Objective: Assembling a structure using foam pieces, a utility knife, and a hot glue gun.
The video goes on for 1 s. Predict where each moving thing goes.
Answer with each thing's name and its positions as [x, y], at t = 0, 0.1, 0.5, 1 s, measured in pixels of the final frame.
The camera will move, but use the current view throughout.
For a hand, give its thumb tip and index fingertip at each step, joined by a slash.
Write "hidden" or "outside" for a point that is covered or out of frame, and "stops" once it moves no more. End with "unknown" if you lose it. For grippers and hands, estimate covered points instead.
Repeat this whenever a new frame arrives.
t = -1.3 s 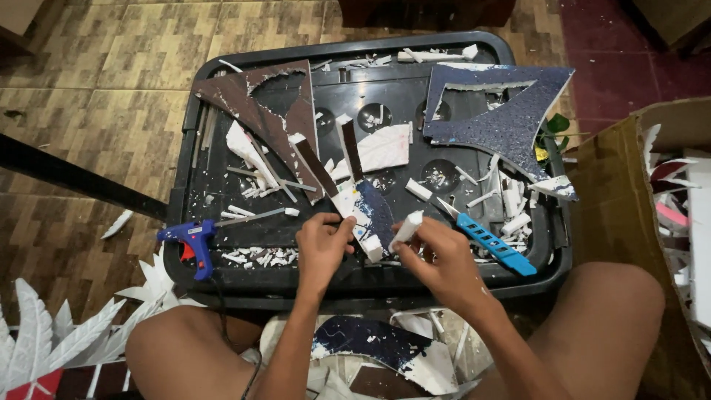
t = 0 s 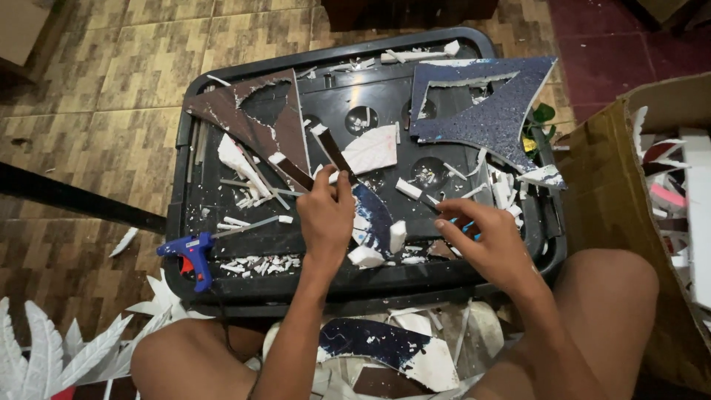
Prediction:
left hand: [336, 173]/[332, 167] [338, 175]/[334, 168] [336, 205]/[338, 192] [330, 242]/[332, 236]

